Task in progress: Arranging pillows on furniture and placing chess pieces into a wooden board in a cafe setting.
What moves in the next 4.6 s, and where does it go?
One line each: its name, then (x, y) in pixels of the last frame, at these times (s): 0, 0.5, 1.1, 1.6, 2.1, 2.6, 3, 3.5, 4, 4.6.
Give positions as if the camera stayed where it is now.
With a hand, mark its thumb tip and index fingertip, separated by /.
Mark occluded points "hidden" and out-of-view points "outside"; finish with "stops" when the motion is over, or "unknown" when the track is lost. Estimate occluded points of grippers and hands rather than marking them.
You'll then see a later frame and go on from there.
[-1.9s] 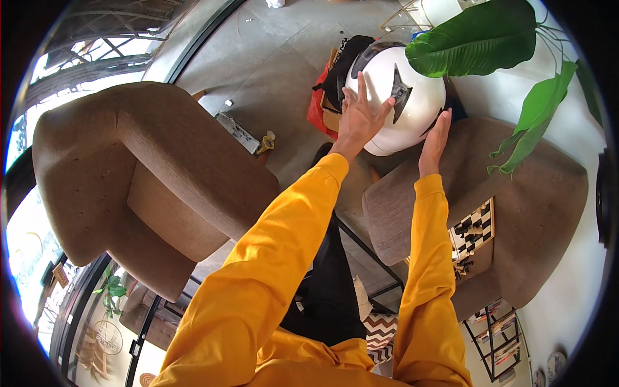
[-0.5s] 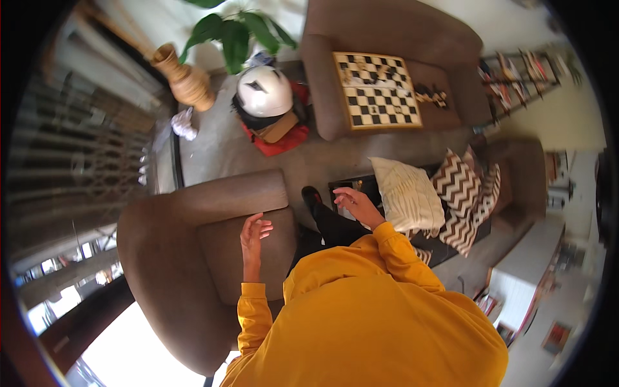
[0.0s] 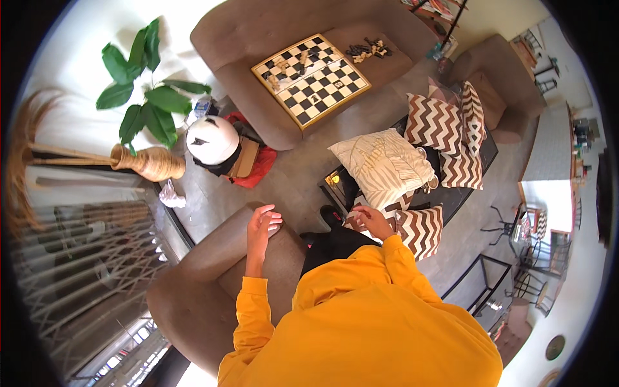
cream leaf-pattern pillow: (382, 166) (382, 166) (382, 166) (382, 166) (385, 165) (409, 190) (415, 258) (398, 291) (387, 304) (290, 309)
brown and white chevron pillow: (420, 231) (420, 231) (421, 230) (418, 235) (419, 232) (421, 236) (428, 240) (429, 244) (424, 239) (418, 234)
left hand: (268, 213)/(273, 207) (298, 211)/(301, 209) (336, 194)/(341, 192) (340, 207)/(343, 206) (370, 178)/(359, 180) (396, 195)/(390, 184) (388, 279)/(382, 265) (372, 313)/(367, 306) (357, 328)/(353, 327) (282, 330)/(276, 327)
right hand: (360, 216)/(354, 211) (365, 214)/(361, 211) (402, 253)/(397, 250) (406, 267)/(402, 264) (391, 260)/(405, 245) (387, 260)/(392, 243) (395, 263)/(397, 247) (398, 264)/(400, 249) (389, 262)/(384, 254) (398, 251)/(398, 248)

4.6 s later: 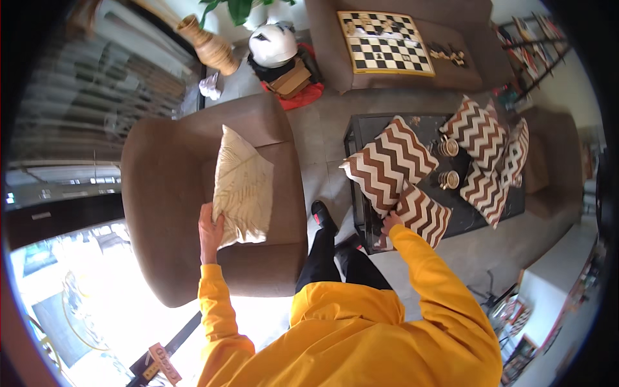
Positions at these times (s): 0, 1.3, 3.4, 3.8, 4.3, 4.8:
cream leaf-pattern pillow: (242, 189) (200, 196) hidden hidden hidden hidden
brown and white chevron pillow: (418, 217) (232, 180) (243, 187) stops
left hand: (220, 216)/(216, 206) (205, 209)/(196, 204) (481, 263)/(480, 262) (511, 257)/(509, 257) (512, 170)/(500, 153) (509, 155)/(493, 146)
right hand: (387, 232)/(388, 231) (230, 205)/(222, 204) (489, 298)/(491, 293) (494, 306)/(495, 302) (520, 256)/(519, 252) (523, 251)/(522, 247)

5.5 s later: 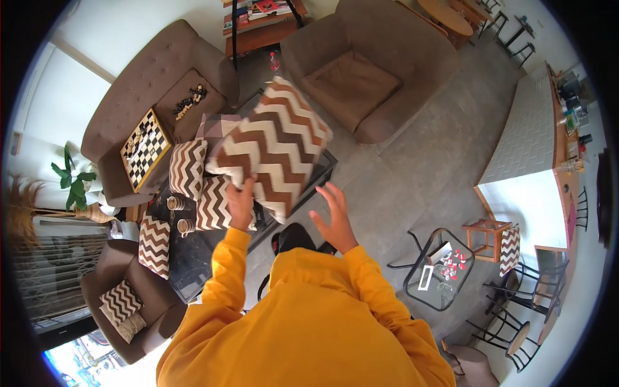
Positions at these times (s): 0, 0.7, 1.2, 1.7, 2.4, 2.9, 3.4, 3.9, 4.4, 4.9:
brown and white chevron pillow: (272, 147) (372, 113) (372, 72) (379, 59) (377, 56) (378, 51) (383, 53) stops
brown and white chevron pillow: (188, 168) (188, 168) (188, 168) (188, 168) (188, 168) (188, 168) (188, 168) (184, 166) (180, 168) (168, 155)
left hand: (253, 178)/(248, 175) (378, 120)/(369, 123) (392, 69)/(387, 70) (387, 65)/(387, 63) (369, 86)/(368, 86) (327, 86)/(327, 86) (224, 129)/(208, 126) (204, 158)/(183, 172) (192, 169)/(178, 177) (171, 164)/(158, 167)
right hand: (314, 215)/(320, 194) (375, 154)/(394, 122) (398, 93)/(401, 75) (401, 56)/(403, 47) (392, 51)/(391, 41) (383, 50)/(381, 37) (327, 97)/(318, 96) (314, 102)/(307, 103) (332, 110)/(329, 111) (329, 108)/(325, 110)

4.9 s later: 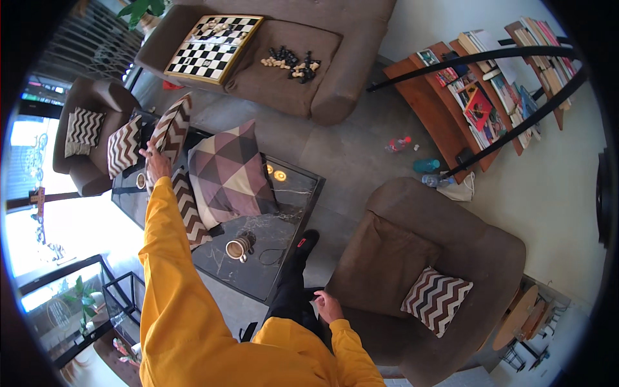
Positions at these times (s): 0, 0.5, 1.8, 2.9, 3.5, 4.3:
brown and white chevron pillow: (169, 134) (229, 126) (421, 299) (438, 273) hidden hidden
left hand: (160, 153)/(148, 140) (203, 169)/(196, 136) (432, 291)/(434, 282) (432, 177)/(437, 179) (377, 89)/(385, 91) (349, 35)/(351, 37)
right hand: (317, 299)/(316, 293) (324, 275)/(331, 257) (414, 306)/(426, 301) (409, 253)/(412, 241) (436, 137)/(428, 130) unknown

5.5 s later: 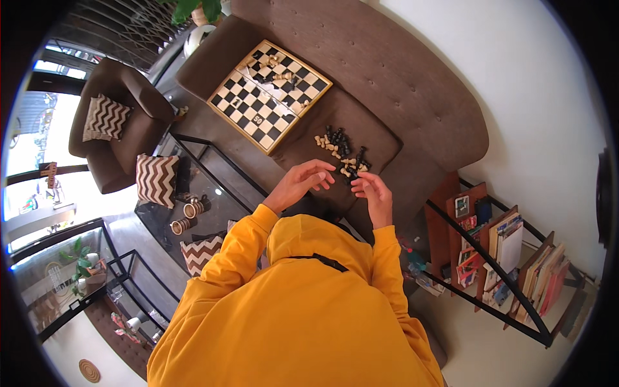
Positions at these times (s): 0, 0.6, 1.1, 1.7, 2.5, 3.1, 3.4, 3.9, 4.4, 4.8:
tall cream chess piece: hidden hidden hidden hidden (273, 63) (273, 63) (273, 63) (293, 73) stops
cream chess rook: hidden hidden (247, 62) (247, 62) (247, 62) (263, 68) (271, 72) (285, 78) (313, 98) (305, 93)
small bunch of chess pieces: hidden (285, 77) (285, 77) (285, 77) (285, 77) (290, 79) (296, 85) (315, 101) hidden hidden
left hand: (325, 174)/(333, 171) (312, 229)/(317, 222) (254, 182)/(258, 188) (234, 174)/(240, 181) (200, 149)/(214, 160) (257, 67)/(256, 54) (266, 72)/(268, 57) (285, 82)/(290, 72) (306, 100)/(313, 93) (266, 92)/(269, 81)
right hand: (366, 181)/(360, 175) (356, 153)/(349, 147) (280, 109)/(276, 106) (279, 101)/(276, 103) (255, 89)/(254, 89) (274, 94)/(274, 83) (282, 98)/(284, 92) (305, 114)/(302, 108) (301, 113)/(311, 100) (296, 110)/(300, 97)

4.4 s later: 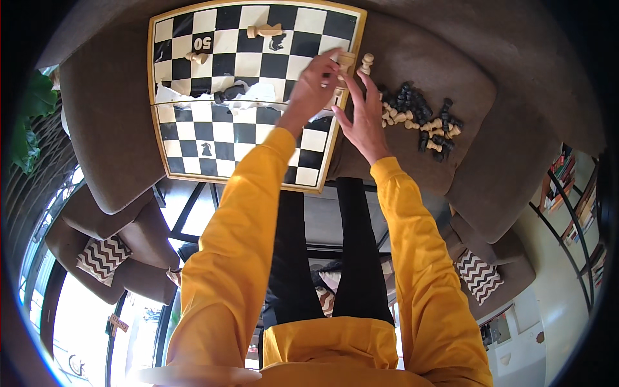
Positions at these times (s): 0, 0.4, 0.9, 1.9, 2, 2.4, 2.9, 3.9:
tall cream chess piece: (264, 31) (264, 31) (264, 31) (257, 30) (259, 32) (350, 78) hidden hidden
cream chess pawn: (196, 58) (196, 58) (196, 58) (187, 78) hidden hidden hidden hidden
cream chess rook: (345, 64) (321, 60) (350, 70) hidden hidden hidden hidden hidden
black chess piece: (230, 93) (232, 91) (300, 89) hidden hidden hidden hidden hidden
left hand: (334, 74)/(340, 53) (237, 99)/(225, 77) (300, 101)/(293, 86) (227, 74)/(227, 66) (252, 88)/(250, 81) (362, 155)/(359, 144) (348, 159)/(351, 147) (252, 202)/(253, 195)
right hand: (339, 106)/(349, 75) (324, 103)/(319, 77) (333, 101)/(331, 90) (279, 50)/(263, 29) (281, 48)/(266, 29) (349, 98)/(357, 87) (402, 127)/(407, 121) (353, 123)/(355, 111)

